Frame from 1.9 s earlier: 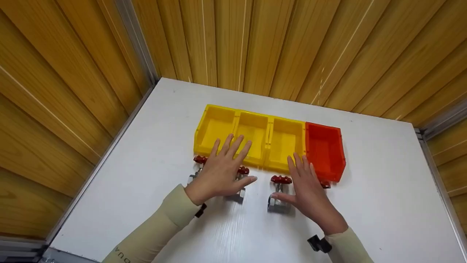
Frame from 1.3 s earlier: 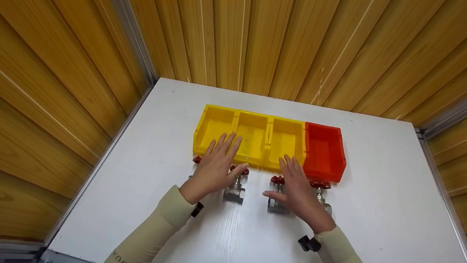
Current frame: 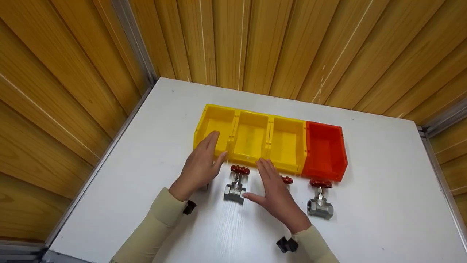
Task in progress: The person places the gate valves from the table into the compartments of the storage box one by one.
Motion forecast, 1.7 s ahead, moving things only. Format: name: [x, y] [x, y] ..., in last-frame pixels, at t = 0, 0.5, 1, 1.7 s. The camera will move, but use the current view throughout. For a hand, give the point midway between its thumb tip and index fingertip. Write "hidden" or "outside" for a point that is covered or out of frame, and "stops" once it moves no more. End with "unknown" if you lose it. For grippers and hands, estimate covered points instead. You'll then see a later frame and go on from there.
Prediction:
left hand: [226, 145] [220, 143] [214, 141] [210, 139]
right hand: [253, 179] [240, 180] [231, 180] [221, 181]

